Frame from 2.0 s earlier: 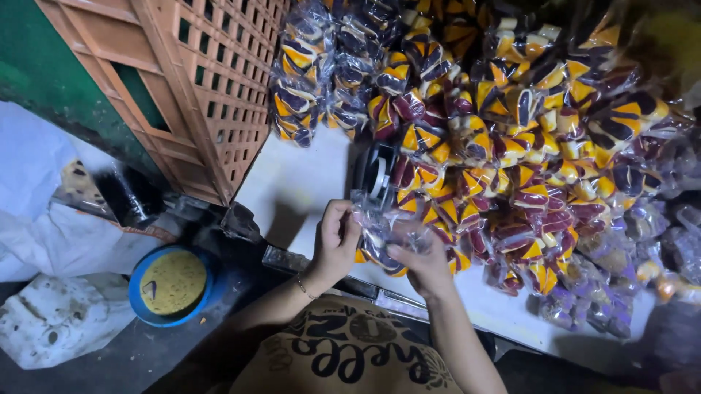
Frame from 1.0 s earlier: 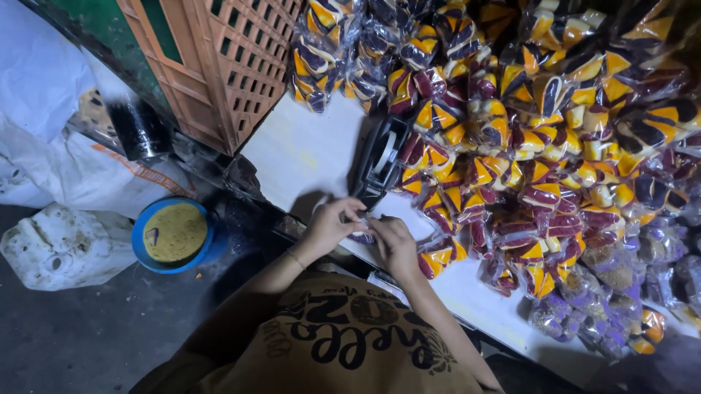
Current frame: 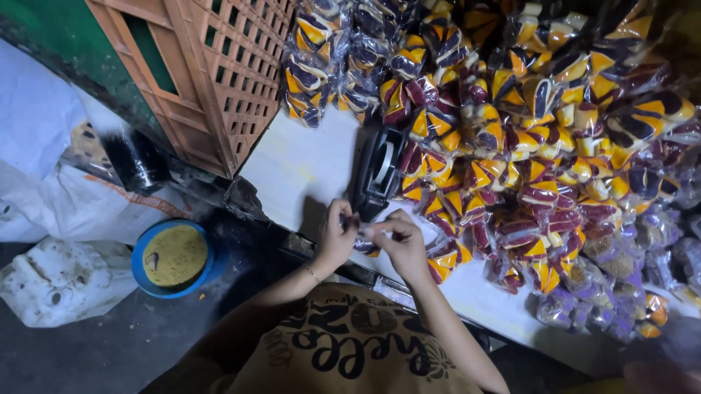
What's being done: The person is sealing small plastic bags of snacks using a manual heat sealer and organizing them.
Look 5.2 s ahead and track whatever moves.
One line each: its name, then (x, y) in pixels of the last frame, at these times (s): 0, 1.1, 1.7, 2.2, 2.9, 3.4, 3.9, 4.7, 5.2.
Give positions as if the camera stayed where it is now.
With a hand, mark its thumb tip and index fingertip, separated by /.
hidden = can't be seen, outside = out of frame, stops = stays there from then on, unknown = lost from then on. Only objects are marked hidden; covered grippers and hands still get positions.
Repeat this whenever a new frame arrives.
bagged purple-orange pastry: hidden (310, 50) (350, 233) (378, 249) (375, 250) (371, 252) (375, 240) hidden hidden
left hand: (355, 215)/(348, 216) (297, 158)/(289, 140) (361, 195)/(365, 195) (384, 240)/(385, 238) (377, 242)/(366, 242) (366, 231)/(352, 238) (371, 222)/(362, 233) (304, 185)/(303, 176) (303, 154)/(296, 145)
right hand: (372, 230)/(373, 223) (319, 65)/(320, 75) (356, 222)/(358, 220) (385, 224)/(392, 219) (384, 240)/(385, 242) (375, 206)/(380, 211) (378, 225)/(389, 208) (313, 98)/(325, 106) (331, 97)/(333, 104)

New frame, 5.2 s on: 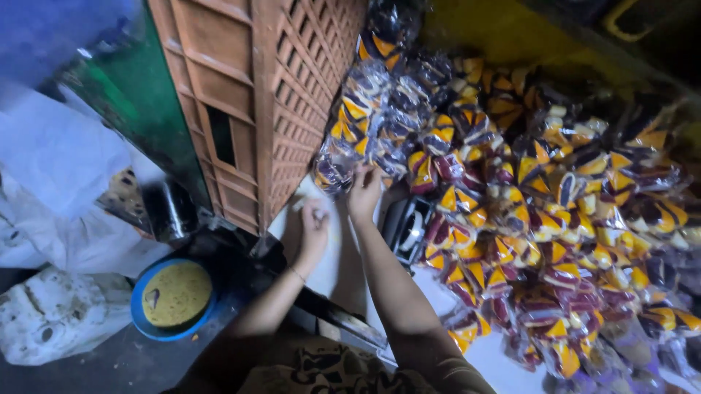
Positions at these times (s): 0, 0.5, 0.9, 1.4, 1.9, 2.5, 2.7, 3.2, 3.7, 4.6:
bagged purple-orange pastry: (333, 173) (340, 206) (377, 285) (384, 343) (387, 326) (391, 313) (384, 320) (404, 326) (641, 232) hidden
left hand: (329, 214)/(323, 205) (334, 213)/(316, 194) (373, 259)/(368, 263) (397, 337)/(390, 323) (397, 319)/(392, 311) (390, 300)/(375, 308) (381, 302)/(365, 310) (393, 308)/(384, 318) (348, 277)/(346, 264) (360, 251)/(356, 251)
right hand: (361, 165)/(363, 170) (357, 190)/(354, 188) (380, 285)/(386, 259) (404, 325)/(400, 321) (397, 320)/(399, 313) (407, 278)/(420, 279) (400, 271)/(400, 269) (415, 315)/(413, 298) (554, 240)/(570, 231) (401, 254)/(401, 248)

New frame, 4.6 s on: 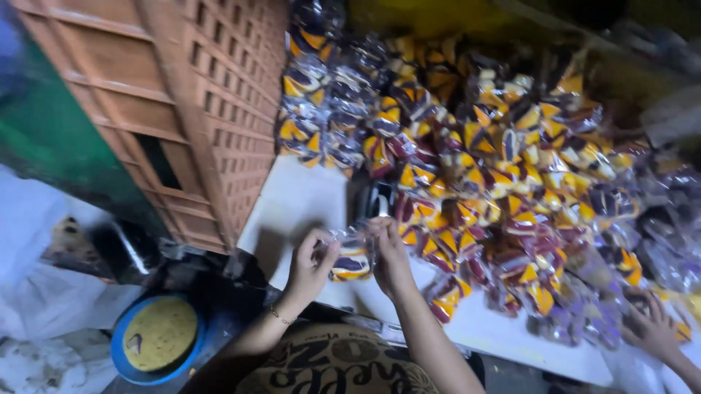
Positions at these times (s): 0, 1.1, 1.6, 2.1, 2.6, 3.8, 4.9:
bagged purple-orange pastry: (350, 257) (377, 296) (379, 296) (370, 292) (379, 289) hidden hidden
bagged purple-orange pastry: hidden hidden hidden hidden hidden (387, 238) (391, 322)
left hand: (334, 241)/(331, 242) (382, 292)/(376, 278) (368, 281)/(360, 283) (358, 271)/(353, 269) (355, 258)/(351, 253) (369, 220)/(366, 225) (397, 308)/(389, 307)
right hand: (375, 235)/(374, 229) (383, 294)/(379, 289) (380, 248)/(381, 248) (378, 288)/(375, 282) (393, 299)/(390, 279) (413, 220)/(394, 213) (394, 298)/(388, 292)

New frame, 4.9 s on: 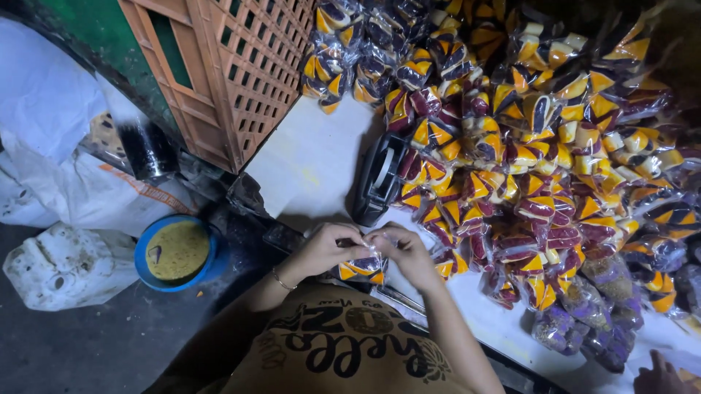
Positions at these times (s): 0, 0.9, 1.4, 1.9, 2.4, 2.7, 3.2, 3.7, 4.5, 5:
bagged purple-orange pastry: (363, 264) (365, 259) (360, 250) (363, 241) hidden hidden hidden hidden hidden hidden
bagged purple-orange pastry: hidden hidden hidden hidden hidden (388, 22) (373, 215) (355, 256) (358, 247) (361, 258)
left hand: (371, 252)/(365, 250) (366, 243)/(353, 246) (355, 232)/(345, 228) (356, 212)/(348, 209) (312, 193)/(316, 191) (295, 171)/(299, 172) (367, 197)/(363, 190) (368, 230)/(363, 237) (364, 246)/(362, 232) (359, 239)/(347, 237)
right hand: (371, 243)/(368, 235) (373, 237)/(382, 247) (374, 227)/(378, 228) (367, 242)/(372, 221) (383, 36)/(407, 17) (413, 5)/outside (397, 214)/(398, 200) (366, 254)/(373, 257) (368, 249)/(363, 241) (372, 216)/(392, 214)

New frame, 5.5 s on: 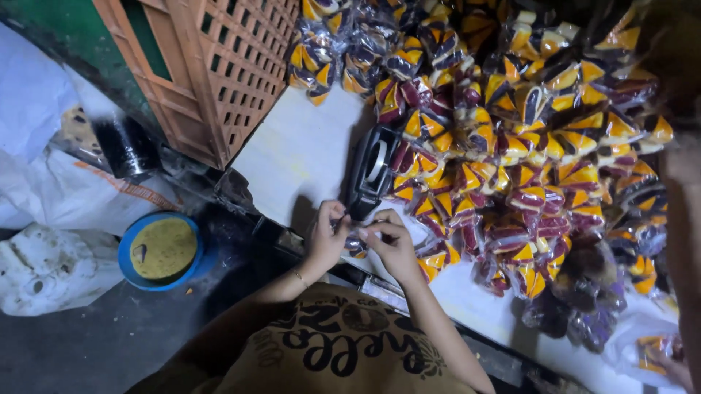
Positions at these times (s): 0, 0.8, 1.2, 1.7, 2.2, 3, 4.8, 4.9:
bagged purple-orange pastry: hidden hidden (362, 38) (344, 215) (342, 251) (354, 248) hidden hidden
left hand: (346, 220)/(340, 217) (297, 201)/(297, 193) (280, 164)/(282, 159) (343, 204)/(336, 217) (356, 229)/(353, 228) (356, 248)/(354, 243) (312, 203)/(317, 190) (307, 206)/(313, 192)
right hand: (364, 233)/(363, 228) (381, 66)/(387, 48) (378, 48)/(375, 42) (366, 196)/(380, 173) (349, 251)/(352, 249) (359, 250)/(356, 244) (365, 92)/(397, 46) (379, 81)/(395, 54)

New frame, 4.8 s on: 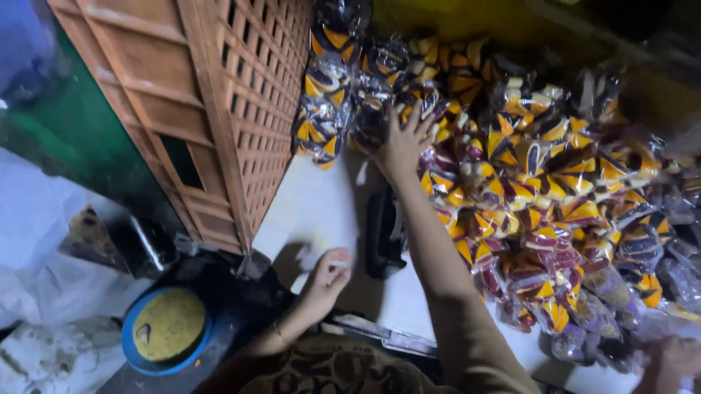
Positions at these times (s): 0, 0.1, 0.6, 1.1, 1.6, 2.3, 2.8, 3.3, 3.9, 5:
bunch of bagged pastries: hidden hidden (428, 98) (483, 84) hidden hidden hidden hidden hidden hidden
bagged purple-orange pastry: hidden hidden hidden hidden hidden (385, 115) (391, 319) (397, 326) (387, 307) (411, 290)
left hand: (344, 270)/(345, 255) (339, 274)/(341, 257) (322, 278)/(324, 263) (338, 281)/(342, 274) (327, 286)/(332, 276) (346, 226)/(332, 204) (400, 280)/(398, 281) (405, 317)/(400, 310) (392, 305)/(385, 302) (411, 287)/(409, 293)
right hand: (373, 151)/(400, 109) (385, 139)/(397, 113) (406, 125)/(423, 79) (470, 119)/(500, 81) (434, 61)/(444, 52) (417, 104)/(418, 106) (399, 309)/(401, 310) (403, 297)/(404, 285) (393, 301)/(393, 300) (417, 276)/(418, 266)

